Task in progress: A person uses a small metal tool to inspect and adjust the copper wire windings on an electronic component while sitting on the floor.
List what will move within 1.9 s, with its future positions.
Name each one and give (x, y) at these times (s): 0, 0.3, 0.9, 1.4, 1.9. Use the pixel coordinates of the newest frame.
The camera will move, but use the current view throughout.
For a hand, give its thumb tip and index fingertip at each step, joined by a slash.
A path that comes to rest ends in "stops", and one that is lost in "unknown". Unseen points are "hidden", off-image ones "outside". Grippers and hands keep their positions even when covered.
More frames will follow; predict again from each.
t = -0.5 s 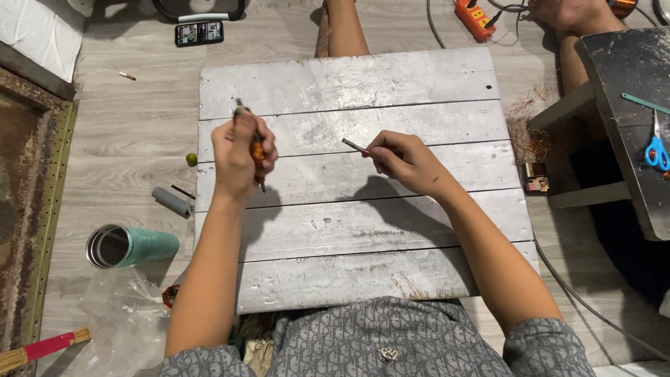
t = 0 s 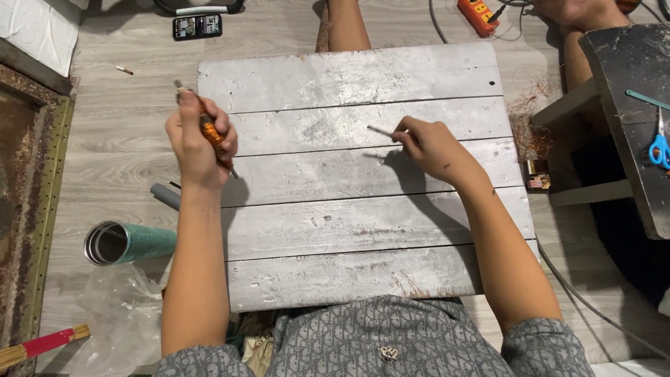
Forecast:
copper-wound motor armature: (210, 131) (285, 152) (336, 180) (335, 176) (339, 169)
thin metal screwdriver shaft: (387, 134) (403, 133) (429, 153) stops
left hand: (184, 91)/(216, 116) (310, 149)/(302, 169) (358, 190)/(336, 204) (341, 196)/(329, 197) (340, 187)/(329, 186)
right hand: (398, 134)/(400, 139) (410, 137)/(417, 131) (359, 182)/(358, 190) (355, 192)/(354, 199) (353, 187)/(358, 196)

